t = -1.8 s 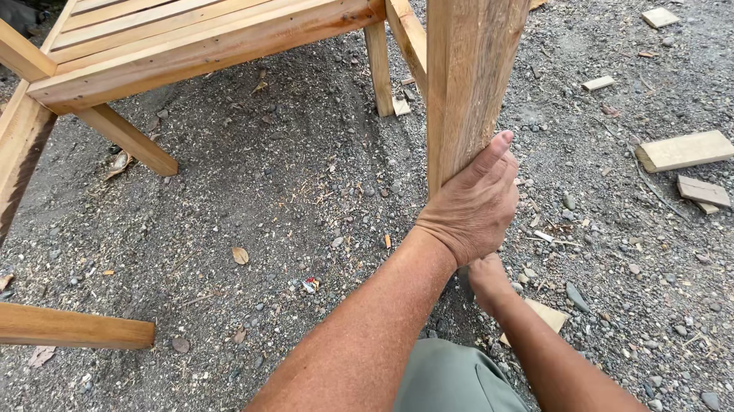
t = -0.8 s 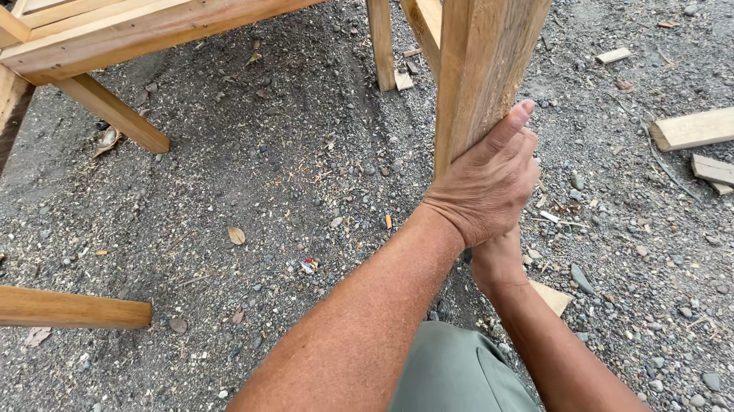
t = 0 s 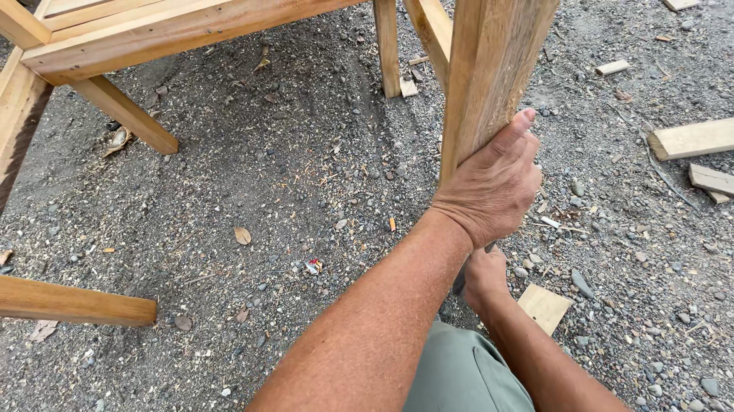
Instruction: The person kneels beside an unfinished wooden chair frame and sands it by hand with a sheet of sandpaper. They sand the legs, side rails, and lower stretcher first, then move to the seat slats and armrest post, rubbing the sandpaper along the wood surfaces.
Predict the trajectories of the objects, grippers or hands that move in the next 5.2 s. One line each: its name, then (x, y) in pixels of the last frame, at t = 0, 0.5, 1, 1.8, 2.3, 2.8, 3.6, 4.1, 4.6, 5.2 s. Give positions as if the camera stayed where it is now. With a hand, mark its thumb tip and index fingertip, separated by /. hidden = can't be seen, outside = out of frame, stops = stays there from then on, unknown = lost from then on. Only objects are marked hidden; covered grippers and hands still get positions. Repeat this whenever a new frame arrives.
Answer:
dark gray sandpaper sheet: (461, 279) hidden hidden (475, 263) (484, 256) (481, 262) (476, 231) (473, 237) (466, 256) (497, 227)
left hand: (524, 180)/(506, 178) (521, 182)/(509, 177) (527, 180)/(510, 170) (524, 184)/(506, 171) (529, 190)/(511, 169) (533, 189)/(517, 172) (476, 196)/(488, 173) (488, 124)/(435, 61) (511, 146)/(478, 93) (511, 150)/(477, 96)
right hand: (472, 234)/(464, 240) (470, 228)/(462, 232) (472, 221)/(466, 216) (468, 218)/(461, 207) (470, 209)/(456, 200) (476, 220)/(470, 204) (483, 213)/(479, 208) (478, 219)/(480, 213) (473, 235)/(469, 233) (481, 217)/(483, 217)

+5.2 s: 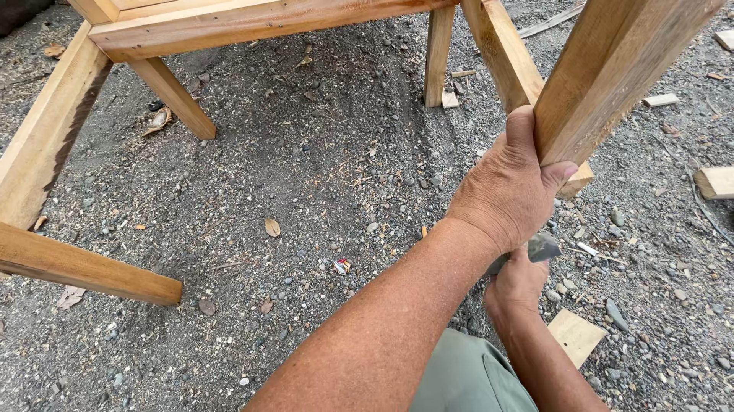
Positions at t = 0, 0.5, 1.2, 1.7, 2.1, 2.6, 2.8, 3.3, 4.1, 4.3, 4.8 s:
dark gray sandpaper sheet: (532, 250) (541, 239) (518, 255) (530, 251) (527, 253) (534, 242) (493, 262) (520, 253) (532, 240) (499, 267) (481, 286)
left hand: (570, 170)/(540, 113) (563, 171)/(526, 130) (557, 176)/(520, 144) (560, 178)/(523, 137) (557, 179)/(522, 138) (554, 179)/(522, 145) (555, 175)/(519, 137) (555, 176)/(519, 138) (555, 179)/(523, 145) stops
right hand: (516, 237)/(517, 238) (519, 223)/(521, 217) (507, 239)/(509, 236) (520, 237)/(521, 234) (520, 238)/(521, 234) (521, 228)/(519, 226) (501, 241)/(491, 231) (501, 237)/(494, 230) (510, 229)/(518, 228) (503, 244)/(505, 240) (494, 253)/(491, 246)

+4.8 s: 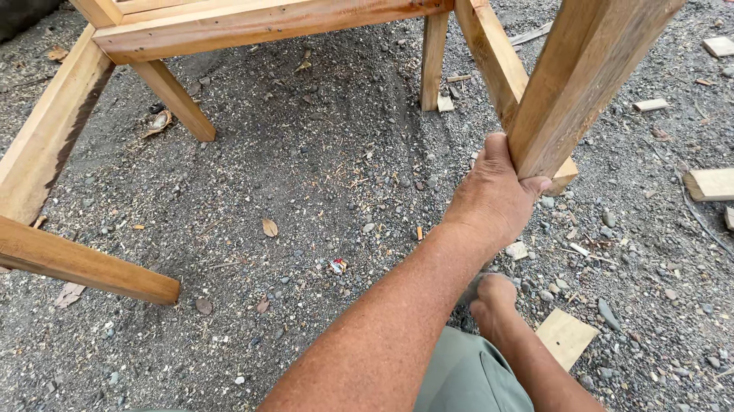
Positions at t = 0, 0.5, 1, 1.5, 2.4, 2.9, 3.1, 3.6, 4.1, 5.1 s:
dark gray sandpaper sheet: (475, 286) (479, 293) (486, 273) (505, 260) (505, 255) (499, 253) (488, 260) (497, 256) (499, 254) (525, 237)
right hand: (488, 253)/(485, 247) (489, 271)/(489, 264) (476, 255)/(471, 248) (483, 247)/(488, 244) (488, 240)/(496, 238) (486, 240)/(494, 234) (483, 249)/(492, 241) (485, 247)/(496, 244) (487, 242)/(494, 238) (504, 226)/(506, 219)

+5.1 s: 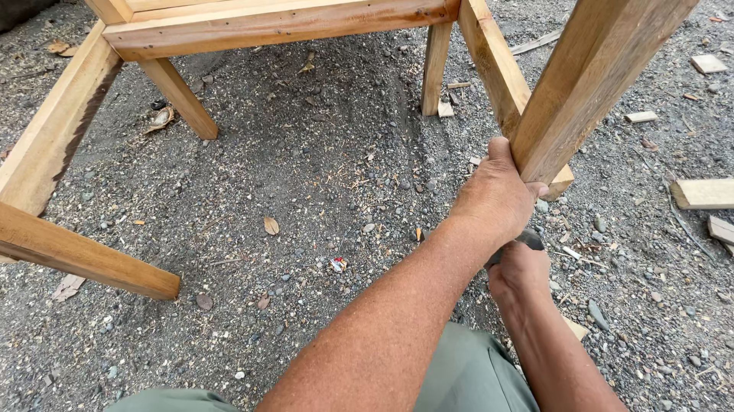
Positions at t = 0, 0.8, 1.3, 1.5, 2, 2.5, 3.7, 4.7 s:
dark gray sandpaper sheet: (520, 241) (499, 257) (504, 253) (499, 256) (500, 256) (502, 251) (507, 230) (518, 219)
right hand: (499, 231)/(502, 224) (494, 242)/(503, 239) (504, 240)/(512, 238) (503, 238)/(511, 237) (510, 235)/(513, 231) (506, 232)/(516, 229) (500, 216)/(502, 208) (514, 200)/(521, 195)

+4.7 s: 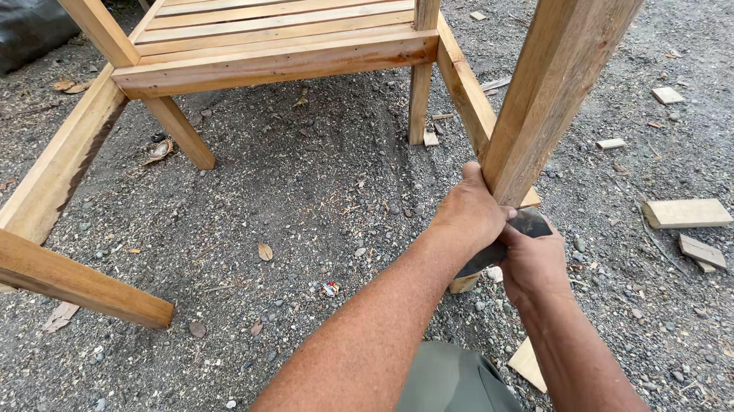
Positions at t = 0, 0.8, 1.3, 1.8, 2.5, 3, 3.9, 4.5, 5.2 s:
dark gray sandpaper sheet: (502, 240) (473, 285) (491, 281) hidden hidden hidden hidden (498, 270) (481, 263)
left hand: (512, 210)/(480, 179) (509, 214)/(480, 184) (503, 222)/(476, 198) (499, 226)/(473, 198) (502, 231)/(475, 199) (502, 237)/(474, 205) (504, 232)/(476, 203) (500, 234)/(475, 205) (512, 216)/(485, 169)
right hand: (497, 222)/(504, 218) (474, 268)/(480, 263) (465, 268)/(472, 268) (447, 269)/(444, 269) (452, 273)/(462, 280) (472, 271)/(452, 260) (456, 272)/(459, 270) (471, 256)/(470, 254) (493, 242)/(492, 236)

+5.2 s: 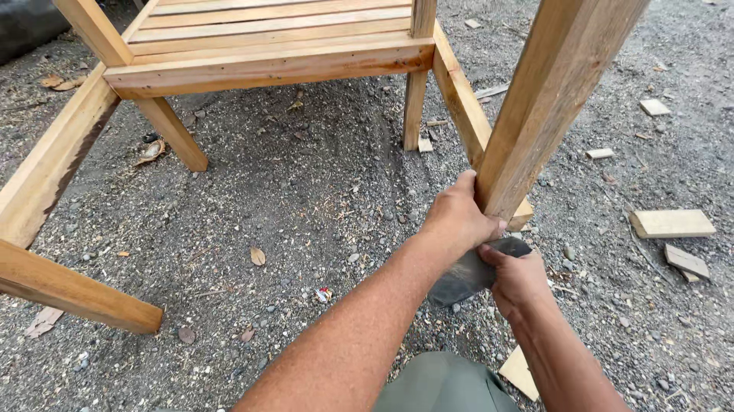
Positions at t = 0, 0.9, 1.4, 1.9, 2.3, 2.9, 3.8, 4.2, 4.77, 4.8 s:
dark gray sandpaper sheet: (474, 270) (485, 253) (493, 248) (502, 226) (578, 211) (528, 198) (557, 178) (551, 192) (524, 225) (516, 233)
left hand: (505, 226)/(479, 178) (533, 208)/(494, 164) (533, 208)/(496, 165) (568, 131)/(522, 124) (570, 131)/(520, 120) (529, 90)/(519, 130) (580, 101)/(531, 111) (577, 138)/(525, 111) (572, 146)/(521, 115) (573, 146)/(522, 114)
right hand: (485, 250)/(484, 244) (494, 229)/(493, 223) (501, 222)/(502, 216) (515, 203)/(515, 200) (569, 186)/(578, 194) (509, 198)/(514, 195) (541, 171)/(553, 170) (543, 186)/(546, 183) (535, 195)/(538, 193) (532, 197)/(536, 194)

